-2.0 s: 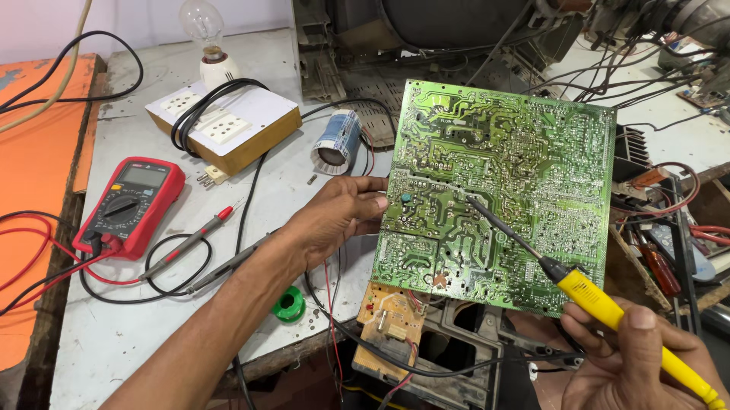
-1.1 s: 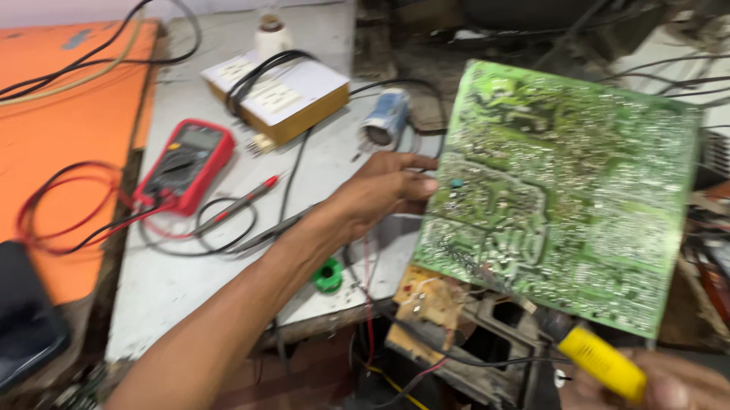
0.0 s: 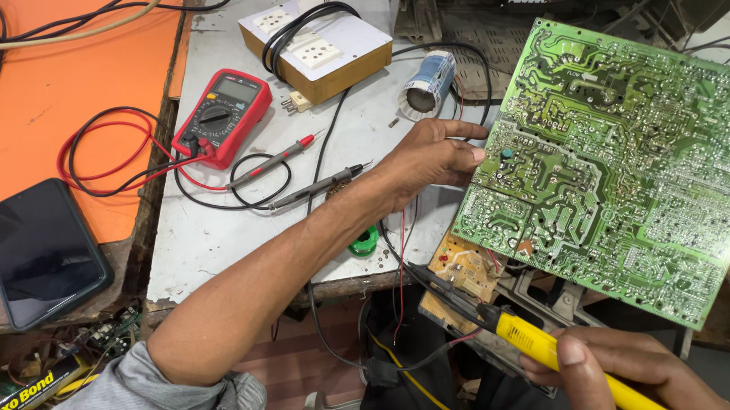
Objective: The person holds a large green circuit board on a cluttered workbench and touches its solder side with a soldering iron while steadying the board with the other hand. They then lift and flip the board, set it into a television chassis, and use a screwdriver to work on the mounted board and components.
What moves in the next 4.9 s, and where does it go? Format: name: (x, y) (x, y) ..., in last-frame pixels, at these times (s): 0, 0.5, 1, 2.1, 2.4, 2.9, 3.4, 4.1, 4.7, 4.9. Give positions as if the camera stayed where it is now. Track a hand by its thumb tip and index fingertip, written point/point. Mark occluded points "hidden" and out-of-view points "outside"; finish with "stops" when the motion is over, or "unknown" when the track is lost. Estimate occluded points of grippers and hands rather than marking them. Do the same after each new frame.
yellow soldering iron: (530, 341) (532, 341) (532, 348) (591, 294) (572, 301) (584, 294) (575, 297) (574, 296) (588, 298) (585, 295)
left hand: (482, 158)/(484, 138) (482, 157)/(484, 138) (477, 162)/(481, 141) (466, 167)/(472, 150) (467, 167)/(472, 150) (467, 170)/(473, 147) (464, 173)/(472, 146) stops
right hand: (577, 343)/(580, 357) (578, 344)/(582, 361) (579, 357)/(580, 361) (657, 304)/(643, 317) (622, 302)/(614, 316) (637, 309)/(633, 319) (620, 318)/(615, 322) (619, 311)/(612, 317) (653, 308)/(642, 320) (645, 309)/(634, 320)

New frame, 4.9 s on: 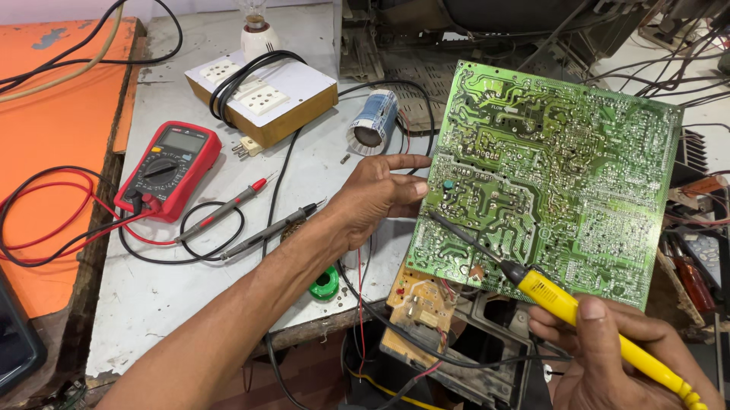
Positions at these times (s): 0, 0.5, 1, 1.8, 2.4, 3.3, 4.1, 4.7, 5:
yellow soldering iron: (551, 296) (554, 303) (512, 362) (505, 361) (506, 360) (601, 331) (561, 304) stops
right hand: (604, 303)/(596, 314) (607, 311)/(599, 325) (540, 367)/(532, 384) (539, 355)/(533, 374) (541, 352)/(535, 368) (649, 331)/(618, 341) (617, 303)/(615, 321) (616, 306)/(605, 327) (621, 309)/(615, 326)

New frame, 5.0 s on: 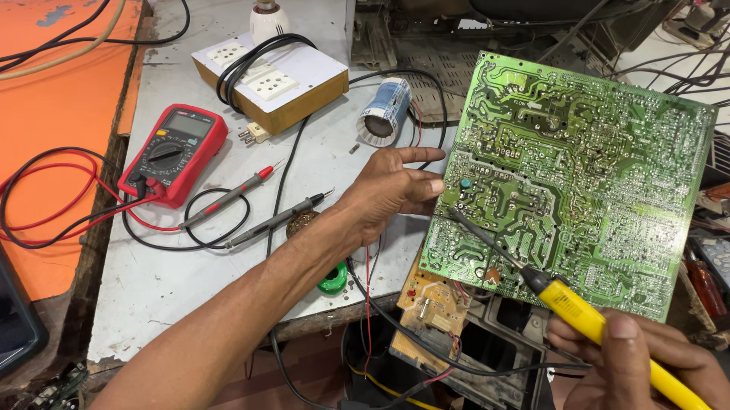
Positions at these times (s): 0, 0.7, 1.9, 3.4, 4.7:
yellow soldering iron: (574, 310) (577, 315) (597, 327) (601, 307) (626, 317)
left hand: (440, 188)/(442, 157) (437, 189)/(440, 161) (430, 192)/(435, 163) (423, 194)/(430, 160) (417, 195)/(422, 162)
right hand: (637, 317)/(629, 334) (642, 323)/(634, 339) (667, 335)/(670, 346) (654, 313)/(643, 327) (677, 352)/(654, 362)

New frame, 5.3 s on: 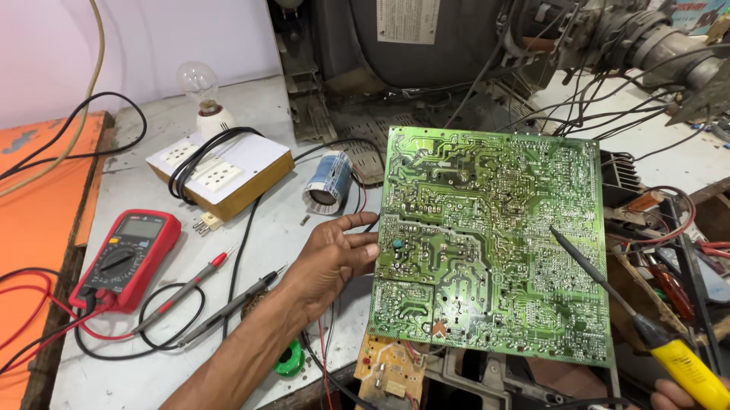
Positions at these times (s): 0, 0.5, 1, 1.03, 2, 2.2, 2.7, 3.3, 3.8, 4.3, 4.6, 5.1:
yellow soldering iron: hidden hidden (689, 372) (688, 373) (539, 366) (497, 366) (462, 337) (475, 359) (548, 343) (557, 353) (564, 359) (556, 369)
green solder wire spool: (289, 359) (289, 359) (289, 359) (289, 359) (250, 335) (287, 391) outside outside (155, 366) (199, 322) (206, 319) (166, 326)
left hand: (375, 252)/(377, 219) (374, 253)/(376, 221) (373, 251)/(377, 220) (372, 251)/(376, 220) (266, 329)/(263, 290) (295, 368)/(285, 332) (413, 394)/(392, 345) (392, 408)/(385, 396) (207, 312)/(195, 308) (225, 290)/(217, 288) (231, 293)/(224, 290) (216, 286)/(205, 284)

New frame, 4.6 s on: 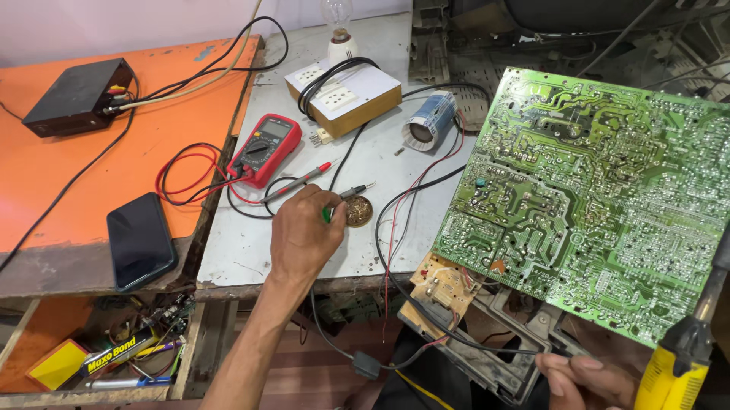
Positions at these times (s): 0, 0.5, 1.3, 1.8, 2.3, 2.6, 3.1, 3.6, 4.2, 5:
yellow soldering iron: (672, 380) (656, 387) (657, 338) (632, 328) (620, 318) (615, 313) (615, 311) (613, 307) (608, 305) (604, 266)
green solder wire spool: (328, 212) (299, 208) (420, 184) (422, 192) (417, 189) (417, 188) (418, 187) (420, 185) (420, 186) (431, 163)
left hand: (341, 206)/(337, 202) (332, 196)/(325, 192) (455, 187)/(452, 183) (454, 195)/(452, 193) (450, 193)/(448, 192) (450, 192)/(448, 192) (450, 192)/(448, 192) (452, 190)/(450, 190) (453, 189)/(450, 189) (461, 169)/(458, 168)
right hand: (559, 370)/(581, 368) (608, 380)/(600, 343) (683, 360)/(682, 346) (680, 342)/(667, 332) (667, 329)/(657, 320) (662, 323)/(651, 318) (666, 322)/(652, 316) (662, 316)/(649, 311) (653, 316)/(644, 309) (639, 270)/(631, 263)

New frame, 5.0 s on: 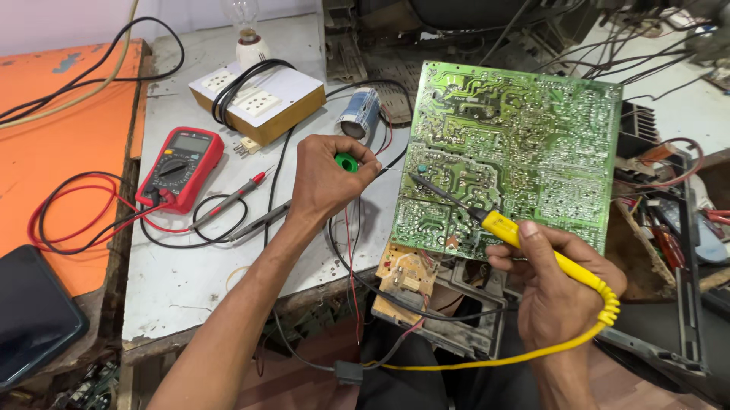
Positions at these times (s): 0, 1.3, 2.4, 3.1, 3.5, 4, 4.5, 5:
green solder wire spool: (346, 163) (348, 165) (352, 166) (363, 189) (370, 200) stops
left hand: (375, 165)/(372, 164) (376, 167)/(374, 164) (381, 166)/(378, 166) (383, 172)/(390, 170) (395, 178)/(401, 186) stops

